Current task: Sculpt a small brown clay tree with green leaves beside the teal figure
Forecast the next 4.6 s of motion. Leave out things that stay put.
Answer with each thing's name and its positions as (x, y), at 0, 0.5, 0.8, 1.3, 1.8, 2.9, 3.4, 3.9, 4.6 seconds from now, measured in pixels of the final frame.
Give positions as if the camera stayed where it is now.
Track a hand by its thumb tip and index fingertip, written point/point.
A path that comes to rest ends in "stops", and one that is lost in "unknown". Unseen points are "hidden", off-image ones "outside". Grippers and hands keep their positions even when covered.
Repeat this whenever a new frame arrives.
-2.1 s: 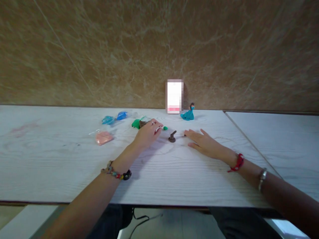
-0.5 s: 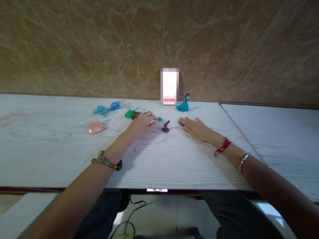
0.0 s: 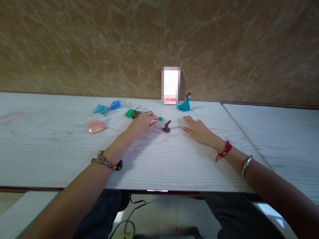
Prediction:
long brown clay roll: (189, 118) (199, 115) (197, 115) (184, 123) (183, 128) (179, 123) (178, 125) (176, 124) (179, 123)
left hand: (157, 122)/(159, 121) (156, 122)/(159, 121) (156, 122)/(159, 122) (155, 123)/(158, 122) (156, 122)/(159, 121) (167, 99)/(171, 86) (157, 122)/(158, 115) (156, 125)/(160, 121) (155, 126)/(159, 124)
right hand: (184, 128)/(182, 118) (196, 116)/(196, 112) (197, 115)/(194, 113) (186, 125)/(182, 123) (183, 137)/(177, 125) (180, 126)/(178, 116) (179, 130)/(175, 123) (180, 130)/(175, 123) (179, 126)/(176, 122)

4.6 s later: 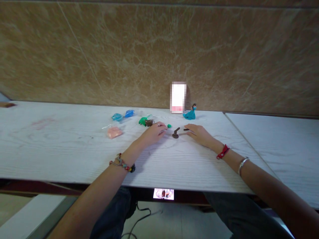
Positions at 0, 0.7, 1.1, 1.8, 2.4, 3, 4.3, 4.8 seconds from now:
long brown clay roll: (186, 129) (184, 129) (186, 134) (187, 123) (176, 127) (173, 129) (172, 128) (174, 130)
left hand: (165, 132)/(168, 130) (165, 131)/(168, 130) (165, 131)/(167, 131) (172, 129)/(173, 125) (174, 128)/(173, 128) (171, 129)/(171, 128) (173, 132)/(173, 128) (173, 132)/(174, 131)
right hand: (187, 132)/(183, 128) (187, 135)/(183, 128) (187, 139)/(181, 132) (189, 126)/(188, 125) (183, 131)/(182, 128) (176, 135)/(174, 130) stops

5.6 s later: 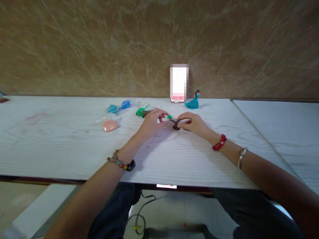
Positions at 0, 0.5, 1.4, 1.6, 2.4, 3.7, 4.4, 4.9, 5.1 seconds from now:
left hand: (168, 122)/(168, 116) (144, 112)/(144, 108) (149, 114)/(151, 109) (149, 111)/(150, 106) (156, 112)/(154, 107) (149, 114)/(148, 105) (153, 113)/(153, 105) (151, 113)/(153, 108) (151, 113)/(152, 108)
right hand: (177, 126)/(176, 121) (175, 105)/(174, 105) (156, 111)/(154, 112) (155, 108)/(154, 110) (157, 108)/(159, 114) (204, 88)/(203, 87) (194, 133)/(187, 127) (194, 134)/(187, 126) (196, 136)/(187, 127)

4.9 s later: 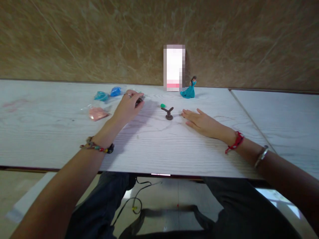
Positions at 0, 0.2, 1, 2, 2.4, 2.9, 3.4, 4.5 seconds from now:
small brown clay piece: hidden hidden (188, 124) (186, 118) (184, 116) (185, 120) (179, 118) (182, 118)
right hand: (187, 125)/(180, 117) (189, 126)/(181, 117) (189, 126)/(180, 116) (186, 127)/(177, 120) (186, 126)/(178, 117) (185, 125)/(177, 117) (182, 125)/(178, 123) (184, 118)/(181, 114)

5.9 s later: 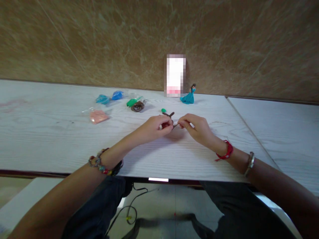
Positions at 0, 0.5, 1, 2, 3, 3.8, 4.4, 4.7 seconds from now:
small brown clay piece: (175, 125) (145, 121) (148, 119) (152, 116) (157, 125) stops
left hand: (172, 128)/(170, 131) (144, 123)/(137, 126) (178, 132)/(182, 126) (152, 111)/(152, 113) (167, 118)/(164, 116) (166, 117)/(163, 118) (167, 118)/(164, 117) (168, 117)/(166, 116)
right hand: (180, 121)/(179, 125) (197, 108)/(196, 110) (191, 120)/(187, 121) (188, 122)/(190, 122) (182, 123)/(184, 123) stops

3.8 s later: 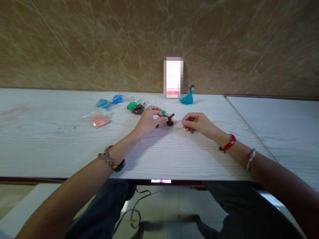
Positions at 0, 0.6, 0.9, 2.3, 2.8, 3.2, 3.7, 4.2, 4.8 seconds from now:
small brown clay piece: (158, 126) (158, 126) (158, 126) hidden (156, 124) (161, 119) (163, 115) stops
left hand: (167, 118)/(163, 120) (167, 120)/(165, 119) (168, 119)/(166, 117) (157, 124)/(159, 127) (156, 125)/(159, 125) (166, 124)/(164, 120) (168, 120)/(165, 116) stops
right hand: (180, 124)/(184, 124) (180, 124)/(183, 124) (180, 124)/(183, 125) (180, 125)/(183, 126) (182, 127)/(180, 127) (181, 129)/(178, 128) stops

